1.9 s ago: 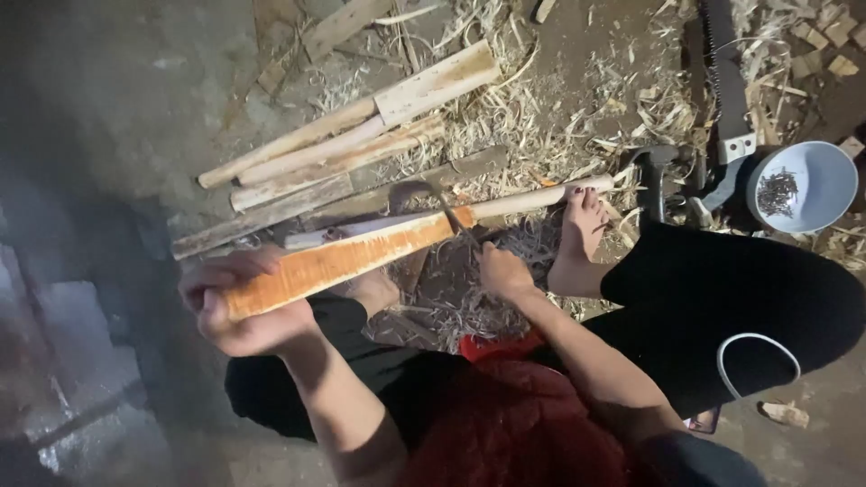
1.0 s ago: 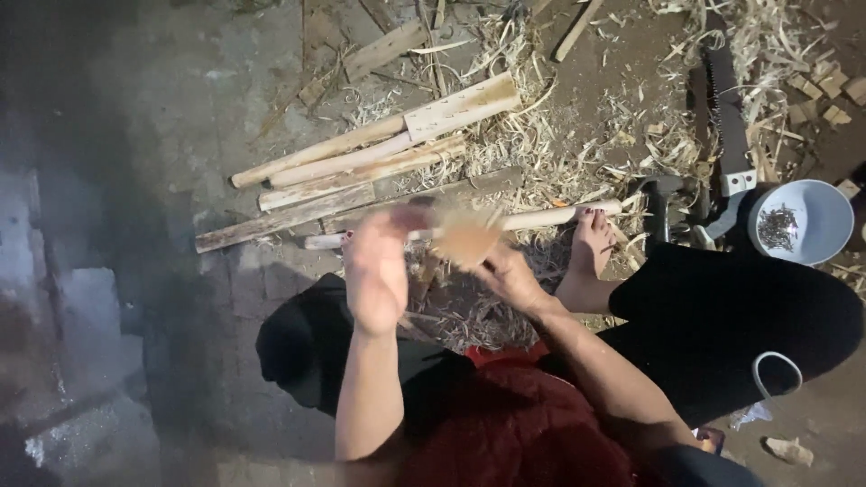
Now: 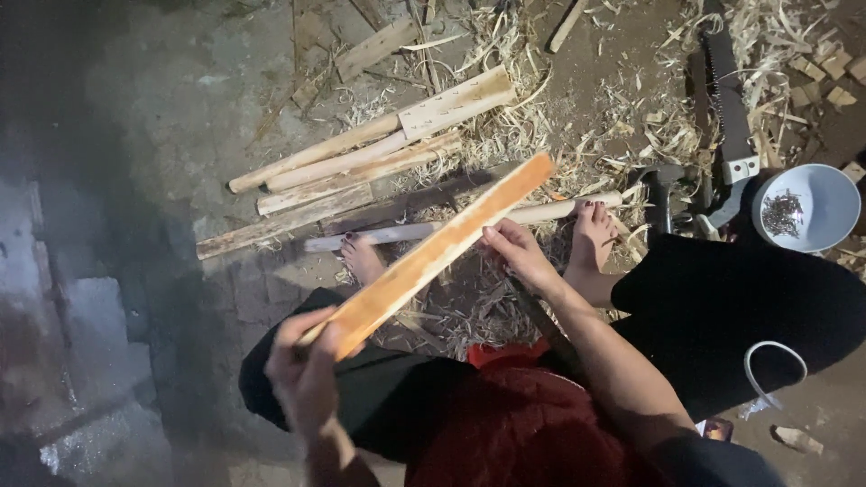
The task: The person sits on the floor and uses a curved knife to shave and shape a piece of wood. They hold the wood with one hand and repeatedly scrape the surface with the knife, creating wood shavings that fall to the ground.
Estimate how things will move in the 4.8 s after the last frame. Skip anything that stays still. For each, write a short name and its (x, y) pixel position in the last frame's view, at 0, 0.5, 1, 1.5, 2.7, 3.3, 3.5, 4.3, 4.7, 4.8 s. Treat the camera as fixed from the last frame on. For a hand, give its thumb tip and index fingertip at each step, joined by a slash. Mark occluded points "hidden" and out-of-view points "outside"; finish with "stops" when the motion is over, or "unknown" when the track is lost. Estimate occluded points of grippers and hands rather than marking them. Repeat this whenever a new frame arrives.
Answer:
orange-faced piece of wood: (433, 254) (348, 305) (365, 289) (326, 298) (315, 295) (348, 290) (358, 291) (349, 294) (342, 302) (333, 307)
curved knife: (506, 268) (488, 245) (482, 237) (416, 283) (423, 300) (398, 327) (432, 290) (397, 330) (448, 306) (438, 278)
left hand: (335, 335)/(328, 317) (227, 407)/(229, 385) (279, 339)/(276, 323) (251, 307)/(272, 301) (247, 306)/(258, 285) (245, 329)/(252, 320) (246, 335)/(247, 325) (241, 344)/(251, 336) (272, 325)/(278, 312) (263, 328)/(269, 317)
right hand: (488, 233)/(479, 235) (495, 266)/(496, 257) (479, 245)/(477, 251) (427, 284)/(448, 327) (441, 311)/(441, 326) (429, 348)/(429, 357) (435, 303)/(447, 310) (420, 336)/(421, 342) (446, 301)/(449, 316) (451, 283)/(458, 309)

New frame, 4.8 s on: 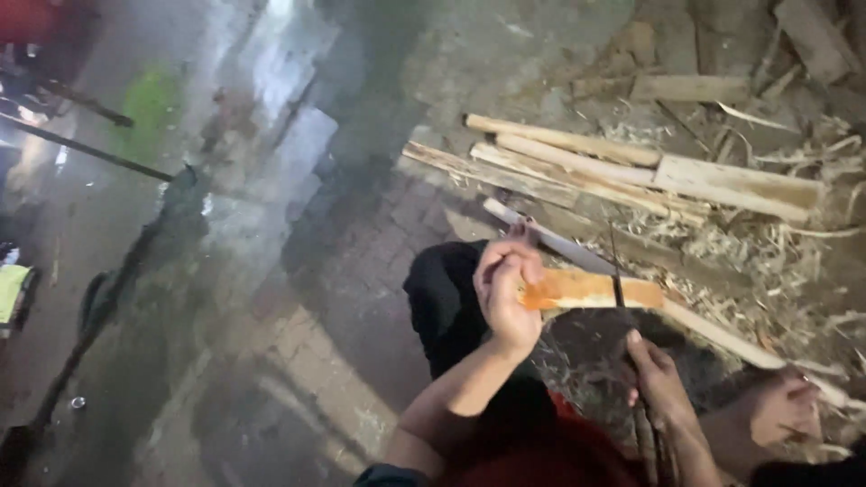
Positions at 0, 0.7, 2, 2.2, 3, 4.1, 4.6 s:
curved knife: (626, 322) (629, 320) (564, 345) (600, 343) (571, 340) (550, 356) (600, 346)
left hand: (512, 263)/(528, 260) (493, 236)/(514, 253) (482, 259)/(488, 292) (480, 269)/(477, 292) (488, 275)/(481, 296) (485, 269)/(480, 292) (485, 268)/(478, 289)
right hand: (638, 336)/(624, 362) (635, 334)/(627, 347) (575, 365)/(573, 379) (597, 349)/(594, 360) (583, 356)/(580, 367) (564, 381)/(557, 382) (601, 350)/(592, 348)

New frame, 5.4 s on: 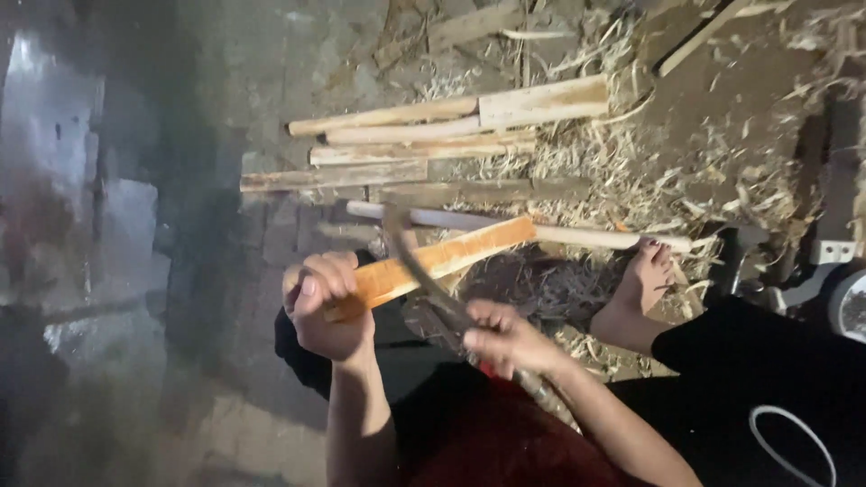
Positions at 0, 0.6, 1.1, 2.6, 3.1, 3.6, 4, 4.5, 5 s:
orange-faced piece of wood: (430, 264) (429, 263) (430, 264) (429, 262) (430, 258) (441, 259) (424, 265) (399, 262) (406, 259)
curved knife: (457, 314) (452, 319) (487, 295) (483, 298) (458, 321) (461, 324) (461, 324) (492, 293) (501, 286)
left hand: (314, 286)/(321, 304) (306, 280)/(310, 299) (309, 284)/(313, 305) (304, 281)/(304, 303) (312, 278)/(315, 298) (323, 274)/(326, 291) (322, 270)/(317, 286) (319, 267)/(321, 280) (325, 240)/(335, 241)
right hand: (468, 330)/(470, 320) (461, 342)/(472, 342) (488, 308)/(492, 307) (486, 308)/(490, 311) (465, 339)/(468, 330) (469, 341)/(468, 342) (472, 345)/(463, 339) (498, 309)/(492, 303) (502, 297)/(498, 307)

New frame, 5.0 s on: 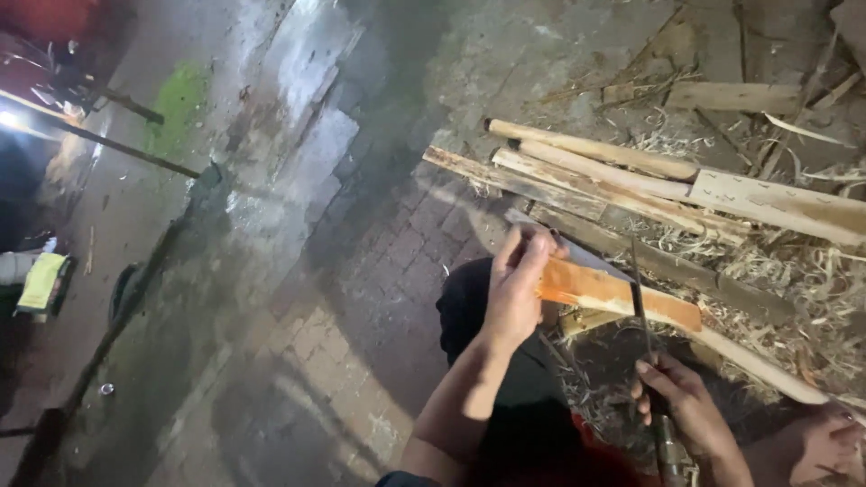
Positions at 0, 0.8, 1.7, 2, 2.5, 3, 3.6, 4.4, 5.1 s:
orange-faced piece of wood: (616, 295) (656, 313) (656, 311) (656, 311) (634, 303) (656, 305) (646, 317) (614, 293) (609, 273)
curved knife: (649, 354) (604, 357) (604, 357) (622, 352) (606, 356) (638, 348) (643, 352) (643, 359) (659, 358)
left hand: (540, 243)/(548, 247) (502, 273)/(530, 313) (513, 268)/(523, 308) (517, 269)/(521, 302) (500, 262)/(501, 289) (558, 285)/(563, 285) (512, 262)/(522, 300) (477, 232)/(490, 256) (496, 220)/(495, 200)
right hand: (646, 367)/(637, 374) (610, 380)/(607, 398) (613, 374)/(609, 389) (630, 368)/(626, 369) (611, 368)/(606, 381) (640, 352)/(633, 377) (648, 362)/(638, 374) (642, 352)/(632, 355) (661, 346)/(640, 355)

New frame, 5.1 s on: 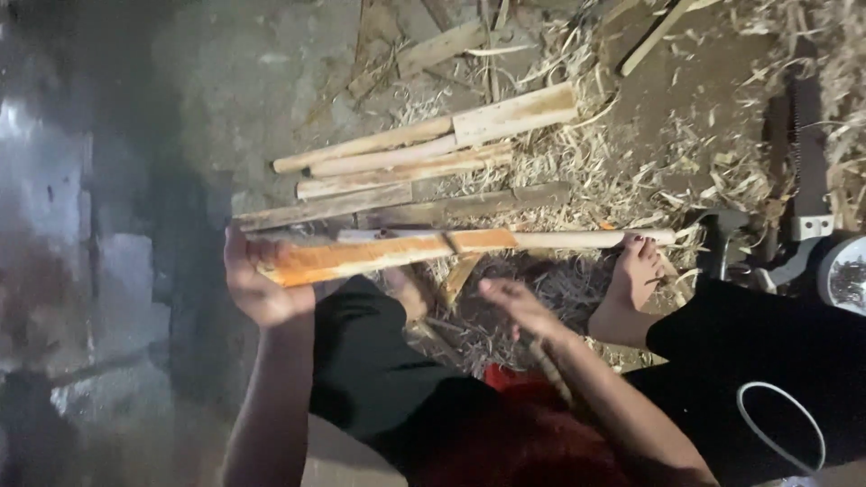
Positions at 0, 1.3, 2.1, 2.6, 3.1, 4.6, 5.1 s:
orange-faced piece of wood: (390, 253) (399, 261) (405, 267) (408, 261) (405, 265) (403, 257) (400, 237)
curved knife: (490, 291) (442, 309) (449, 307) (444, 316) (459, 292) (476, 277) (480, 265)
left hand: (253, 264)/(252, 243) (257, 265)/(292, 303) (291, 269)/(303, 309) (291, 261)/(306, 298) (318, 260)/(313, 286) (264, 289)/(286, 274) (247, 216)/(254, 255)
right hand: (482, 282)/(480, 296) (449, 315)/(456, 327) (459, 314)/(466, 332) (453, 322)/(461, 336) (466, 296)/(471, 315) (476, 277)/(478, 296) (481, 260)/(482, 276)

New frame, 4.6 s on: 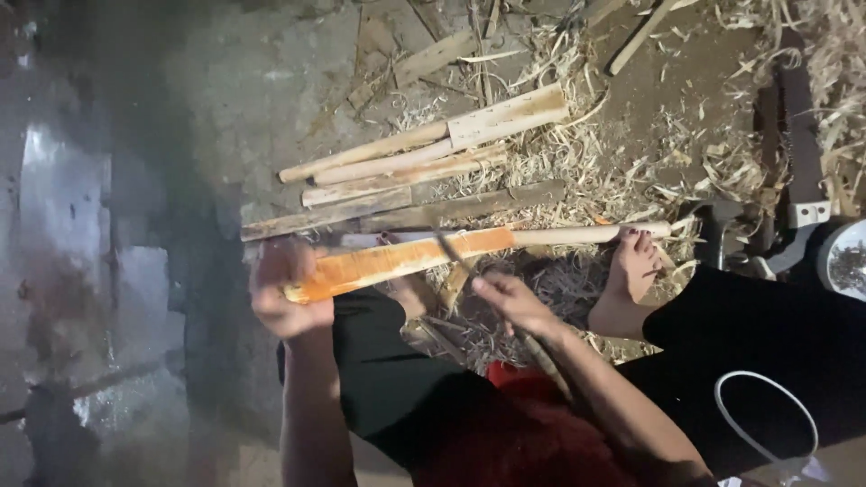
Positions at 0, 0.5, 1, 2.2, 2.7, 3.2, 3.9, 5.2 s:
orange-faced piece of wood: (402, 260) (399, 241) (397, 238) (425, 234) (430, 236) (431, 235) (436, 241) (458, 254)
curved knife: (476, 280) (480, 268) (494, 267) (460, 288) (469, 287) (459, 289) (510, 276) (500, 268)
left hand: (270, 294)/(291, 279) (253, 225)/(261, 262) (254, 196)/(259, 236) (308, 219)/(315, 250) (326, 237)/(328, 266) (320, 237)/(319, 265) (348, 251)/(355, 279) (417, 259)/(413, 281)
right hand: (476, 279)/(480, 298) (481, 263)/(483, 279) (494, 269)/(498, 285) (467, 295)/(478, 313) (479, 294)/(482, 311) (466, 301)/(477, 314) (520, 288)/(512, 297) (510, 281)/(511, 302)

